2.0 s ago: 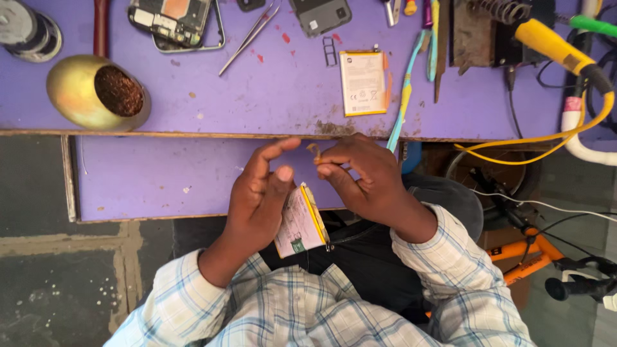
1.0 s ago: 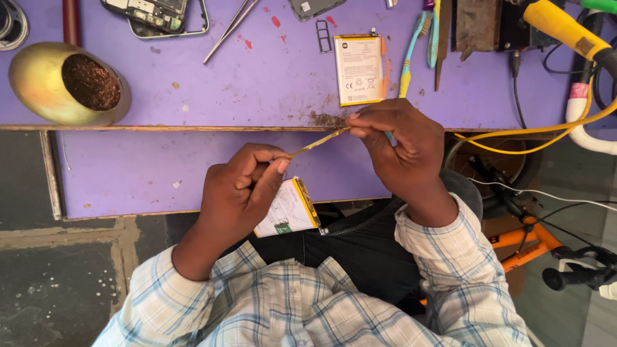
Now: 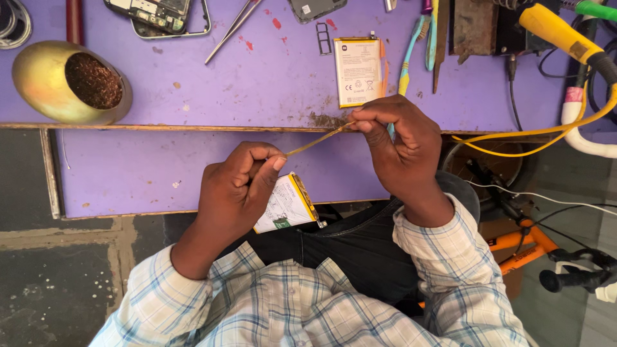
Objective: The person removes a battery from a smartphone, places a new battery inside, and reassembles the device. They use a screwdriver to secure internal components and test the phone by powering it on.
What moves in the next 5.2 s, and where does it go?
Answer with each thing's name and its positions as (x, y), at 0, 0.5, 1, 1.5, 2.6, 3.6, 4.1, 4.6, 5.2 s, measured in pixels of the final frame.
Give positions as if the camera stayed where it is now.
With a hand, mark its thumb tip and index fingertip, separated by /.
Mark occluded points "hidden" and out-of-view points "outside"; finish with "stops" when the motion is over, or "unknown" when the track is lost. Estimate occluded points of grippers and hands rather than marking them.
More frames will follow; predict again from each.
white battery with green sticker: (285, 205) (280, 201) (266, 163) (286, 163) (296, 169) (302, 175) (311, 186) (313, 190) (300, 173)
thin yellow tape strip: (318, 140) (350, 139) (349, 114) stops
left hand: (281, 161)/(277, 159) (270, 153)/(269, 152) (252, 140)/(255, 132) (275, 158)/(270, 145) (286, 166)/(283, 154) (292, 183)/(286, 174) (304, 198)/(295, 187) (306, 201)/(298, 191) (290, 174)/(287, 168)
right hand: (358, 121)/(359, 115) (383, 115)/(379, 110) (346, 151)/(354, 137) (323, 161)/(323, 119) (319, 154)/(314, 153) (318, 181)/(324, 169) (320, 180)/(330, 181) (325, 183)/(335, 186) (312, 178)/(317, 166)

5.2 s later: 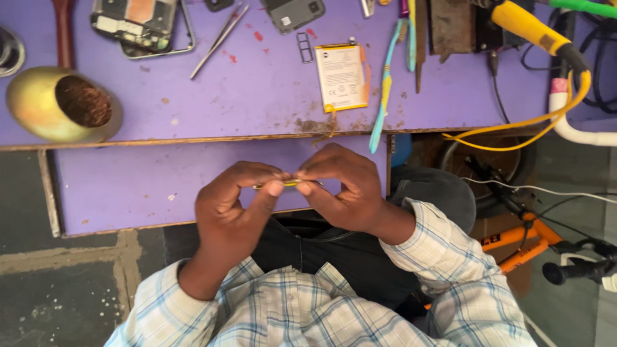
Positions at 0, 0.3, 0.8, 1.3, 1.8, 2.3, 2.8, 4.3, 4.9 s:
white battery with green sticker: (289, 183) (270, 193) (279, 170) (278, 195) (245, 157) (240, 154) stops
white battery with orange pull tab: (341, 77) (341, 77) (341, 77) (341, 77) (350, 73) (348, 82) (372, 85) (364, 113) (363, 127)
opened smartphone body: (135, 17) (135, 17) (135, 17) (135, 17) (135, 17) (135, 17) (135, 17) outside outside
left hand: (278, 185)/(276, 179) (259, 164)/(260, 165) (276, 172)/(287, 162) (283, 191)/(284, 187) (234, 159)/(214, 148) (344, 136)/(333, 137) (284, 159)/(264, 146) outside outside
right hand: (300, 187)/(304, 176) (283, 192)/(302, 124) (304, 165)/(289, 146) (357, 82)/(380, 68) (379, 66)/(381, 72) (399, 81)/(393, 87) (437, 85)/(419, 92) (390, 96)/(380, 69) (390, 113)/(384, 85)

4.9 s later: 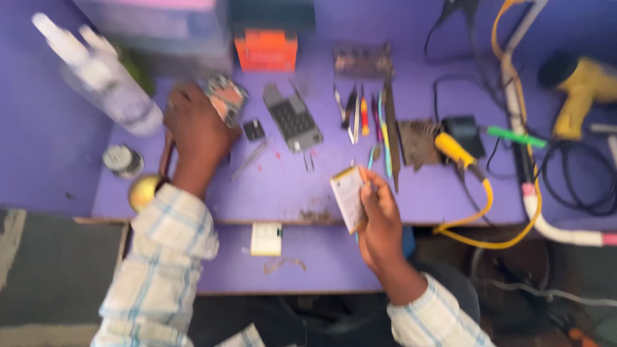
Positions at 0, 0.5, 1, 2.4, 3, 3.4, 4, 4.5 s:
white battery with orange pull tab: (349, 199) (362, 191) (367, 190) (326, 189) (314, 188) (312, 188) (309, 186) (306, 192)
opened smartphone body: (222, 99) (298, 185) (328, 173) (323, 166) (310, 173) (311, 175) (307, 175) (303, 170)
left hand: (237, 124)/(193, 80) (294, 177)/(299, 165) (319, 171)/(330, 156) (303, 178)/(320, 159) (310, 184)/(312, 163) (305, 186)/(312, 164) (291, 178)/(306, 160) (291, 180)/(302, 157)
right hand: (366, 187)/(362, 170) (374, 190)/(370, 165) (389, 180)/(383, 161) (340, 197)/(351, 175) (325, 199)/(340, 178) (324, 196)/(329, 178) (324, 202)/(346, 188) (317, 218)/(325, 210)

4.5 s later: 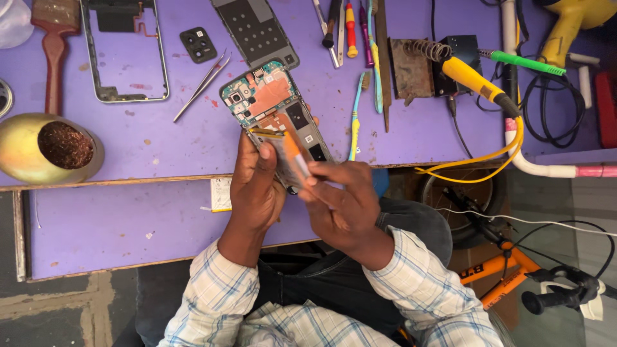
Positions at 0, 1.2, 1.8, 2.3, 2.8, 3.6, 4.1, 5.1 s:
white battery with orange pull tab: (284, 159) (282, 158) (280, 154) (285, 153) (286, 155) (285, 157) (311, 176) (319, 185)
opened smartphone body: (275, 123) (271, 130) (266, 131) (275, 132) (277, 133) (278, 138) (307, 156) (319, 165)
left hand: (264, 144)/(275, 109) (264, 151)/(276, 122) (260, 147)/(270, 118) (268, 148)/(278, 122) (272, 149)/(280, 127) (277, 151)/(281, 133) (305, 173)/(303, 157) (319, 178)/(316, 157)
right hand: (300, 191)/(311, 183) (310, 180)/(319, 145) (310, 169)/(316, 140) (313, 162)/(320, 141) (310, 159)/(317, 145) (307, 163)/(315, 155) (343, 156)/(339, 129) (344, 153)/(340, 142)

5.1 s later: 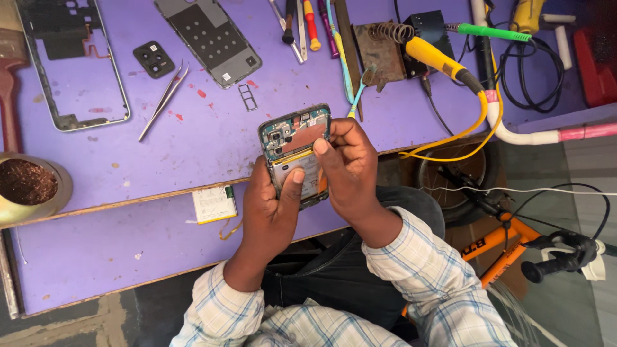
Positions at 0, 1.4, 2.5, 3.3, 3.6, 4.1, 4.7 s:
white battery with orange pull tab: (300, 178) (294, 199) (298, 195) (296, 197) (271, 194) (277, 172) (268, 172)
opened smartphone body: (298, 158) (285, 179) (288, 177) (286, 179) (260, 176) (267, 155) (260, 154)
left hand: (298, 172)/(294, 151) (294, 177)/(290, 164) (298, 178)/(290, 169) (295, 176)/(289, 165) (253, 165)/(255, 149) (245, 173)/(256, 135) (251, 165)/(241, 129)
right hand: (321, 143)/(316, 133) (328, 152)/(320, 141) (324, 157)/(322, 142) (325, 155)/(319, 142) (280, 184)/(276, 161) (294, 159)/(283, 141) (290, 171)/(280, 137)

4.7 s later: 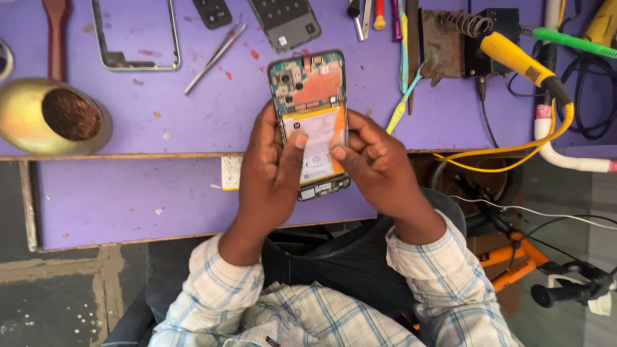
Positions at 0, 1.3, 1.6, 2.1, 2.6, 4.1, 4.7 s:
white battery with orange pull tab: (314, 145) (237, 170) (269, 161) (258, 156) (240, 179) (288, 112) (288, 112)
opened smartphone body: (310, 125) (216, 155) (253, 145) (245, 149) (227, 175) (278, 113) (278, 113)
phone housing frame: (137, 25) outside (356, 16) (424, 53) (357, 52) (388, 78) (300, 87)
left hand: (303, 134)/(297, 94) (177, 155)/(194, 94) (212, 134)/(247, 85) (200, 152)/(215, 109) (180, 193)/(190, 152) (247, 174)/(252, 149) (240, 130)/(212, 85)
right hand: (337, 149)/(331, 111) (238, 2)/outside (424, 77)/(415, 72) (481, 111)/(470, 96) (425, 119)/(436, 64) (438, 119)/(458, 73) (394, 139)/(393, 81)

